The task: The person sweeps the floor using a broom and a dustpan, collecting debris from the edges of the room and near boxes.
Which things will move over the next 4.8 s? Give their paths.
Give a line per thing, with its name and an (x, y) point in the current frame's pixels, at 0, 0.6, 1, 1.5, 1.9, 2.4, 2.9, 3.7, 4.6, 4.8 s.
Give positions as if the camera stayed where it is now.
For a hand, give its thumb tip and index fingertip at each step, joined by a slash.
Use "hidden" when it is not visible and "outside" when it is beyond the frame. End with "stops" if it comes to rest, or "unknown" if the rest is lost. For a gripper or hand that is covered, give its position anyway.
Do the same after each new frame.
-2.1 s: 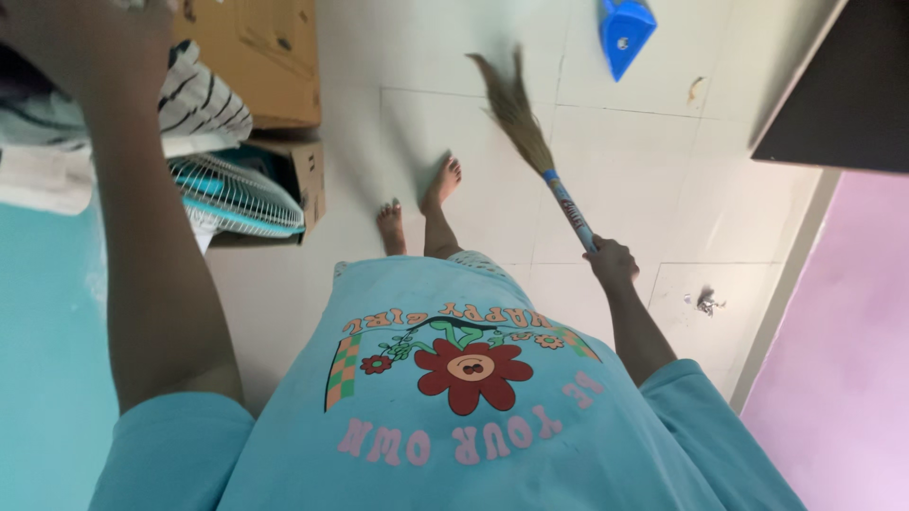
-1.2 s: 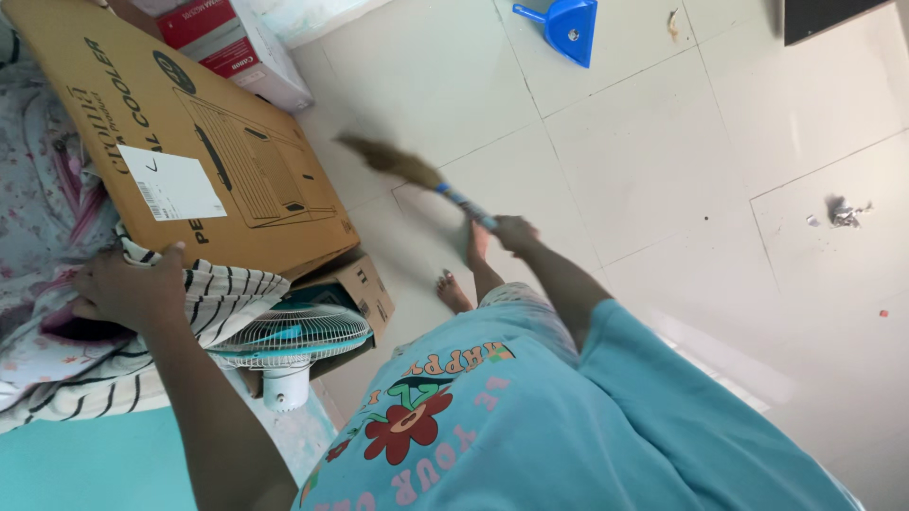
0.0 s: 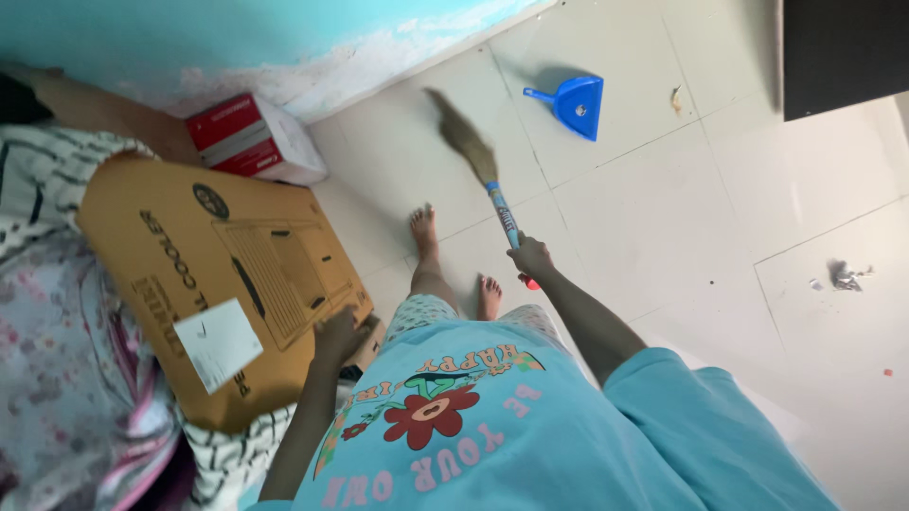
grass broom with red and blue handle: (493, 187) (420, 139) (546, 74) (541, 118) (693, 12) (581, 149) (722, 39) (635, 66) (691, 158) (771, 119)
blue plastic dustpan: (575, 106) (575, 106) (575, 106) (575, 106) (673, 23) (691, 2) (721, 4) (669, 22) stops
left hand: (366, 327)/(354, 303) (330, 203)/(329, 195) (349, 237)/(344, 229) (452, 111)/(446, 104) (485, 148)/(475, 144) (520, 120)/(511, 117) (497, 125)/(487, 121) (510, 105)/(500, 100) (560, 80)/(551, 76) (565, 77)/(555, 73)
right hand: (507, 251)/(516, 237) (450, 205)/(459, 188) (538, 168)/(554, 153) (570, 186)/(571, 174) (691, 93)/(701, 81) (637, 211)/(630, 196) (729, 121)/(740, 102) (658, 148)/(663, 138) (714, 243)/(718, 225) (754, 200)/(769, 184)

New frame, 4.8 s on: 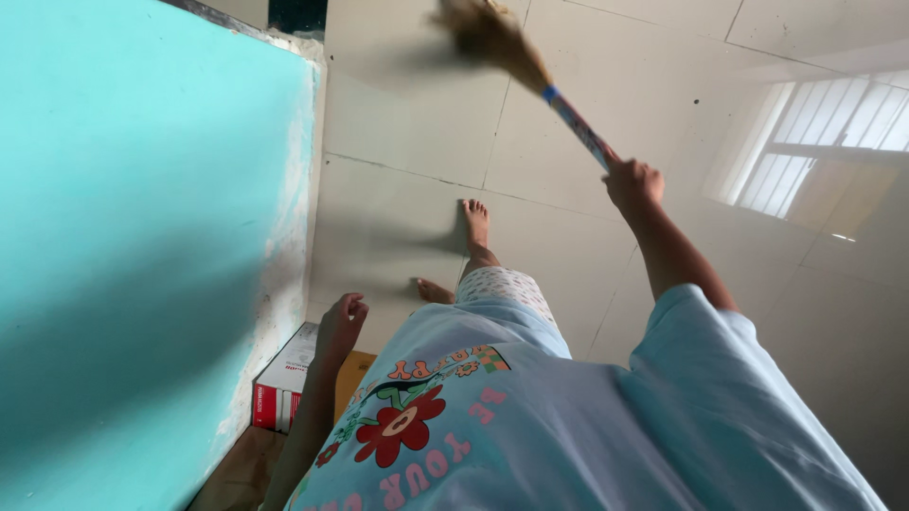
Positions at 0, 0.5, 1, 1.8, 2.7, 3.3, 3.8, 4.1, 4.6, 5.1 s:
grass broom with red and blue handle: (550, 94) (493, 242) (578, 99) (489, 63) (401, 356) outside (463, 226) (445, 32) outside (520, 247)
left hand: (366, 307)/(360, 298) (369, 311)/(361, 302) (351, 227)/(349, 215) (280, 149)/(283, 139) (344, 59)/(363, 47) outside outside outside outside outside
right hand: (605, 180)/(605, 148) (590, 312)/(581, 279) (576, 212)/(592, 212) (473, 168)/(490, 143) (384, 317)/(383, 317) (364, 47)/(407, 44) (398, 198)/(408, 209) (341, 60)/(376, 71) (336, 84)/(389, 54) (494, 216)/(490, 221)

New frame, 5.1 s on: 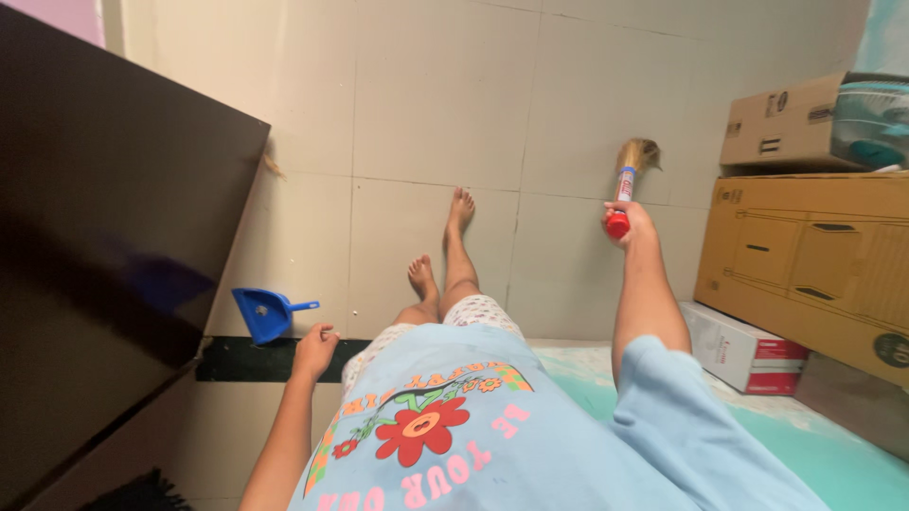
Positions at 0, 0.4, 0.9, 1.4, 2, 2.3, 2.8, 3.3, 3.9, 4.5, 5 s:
grass broom with red and blue handle: (628, 172) (422, 195) (500, 157) (687, 121) (401, 133) (535, 78) (685, 170) (495, 9) (533, 4) outside outside
left hand: (339, 332)/(331, 325) (346, 325)/(337, 319) (368, 303)/(357, 295) (380, 242)/(371, 235) (385, 257)/(372, 251) (370, 174)/(358, 166) (384, 85)/(375, 78) (316, 114)/(303, 111) (358, 70)/(349, 65) (309, 81)/(299, 80) (306, 66)/(299, 66)
right hand: (598, 200)/(601, 202) (465, 280)/(465, 241) (573, 275)/(567, 229) (651, 130)/(658, 133) (492, 176)/(467, 160) (602, 198)/(595, 155) (678, 127)/(677, 137) (500, 114)/(517, 81) (564, 147)/(577, 107) (589, 36)/(604, 39) (430, 48)/(425, 21)

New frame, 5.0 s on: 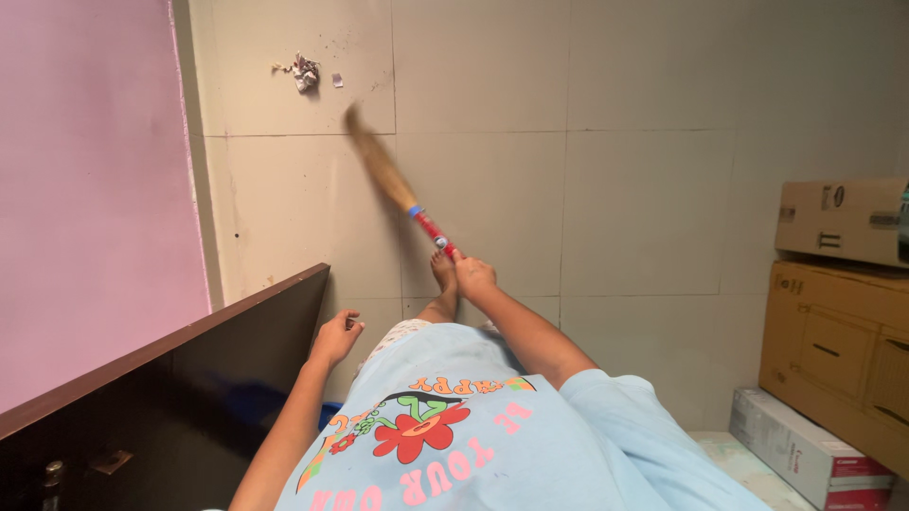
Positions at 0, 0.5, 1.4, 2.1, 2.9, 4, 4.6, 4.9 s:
grass broom with red and blue handle: (415, 212) (556, 162) (485, 101) (467, 178) (533, 18) (641, 13) outside outside
left hand: (361, 325)/(355, 315) (376, 282)/(368, 273) (387, 310)/(380, 306) (373, 312)/(366, 316) (374, 291)/(377, 307) (363, 25)/(360, 35) (257, 90)/(261, 103) (287, 40)/(291, 53)
right hand: (462, 277)/(456, 249) (589, 297)/(599, 252) (502, 194)/(515, 157) (557, 281)/(546, 235) (524, 108)/(534, 88) (592, 105)/(617, 100) (489, 19)/outside outside

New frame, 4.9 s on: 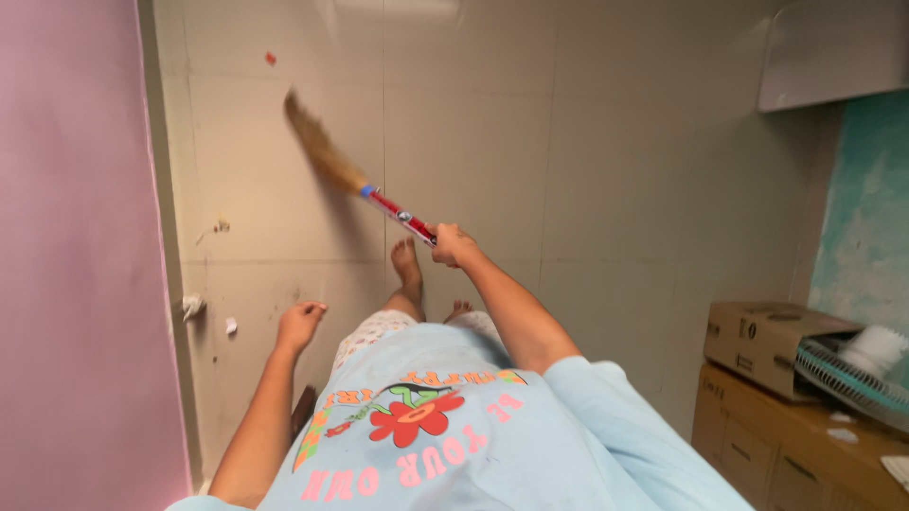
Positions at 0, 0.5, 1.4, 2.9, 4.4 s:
grass broom with red and blue handle: (368, 192) (585, 168) (436, 42) outside outside
left hand: (325, 306)/(324, 308) (333, 263)/(328, 265) (361, 204)/(356, 210) outside outside
right hand: (445, 257)/(433, 228) (550, 276)/(564, 259) (478, 133)/(478, 128) outside outside

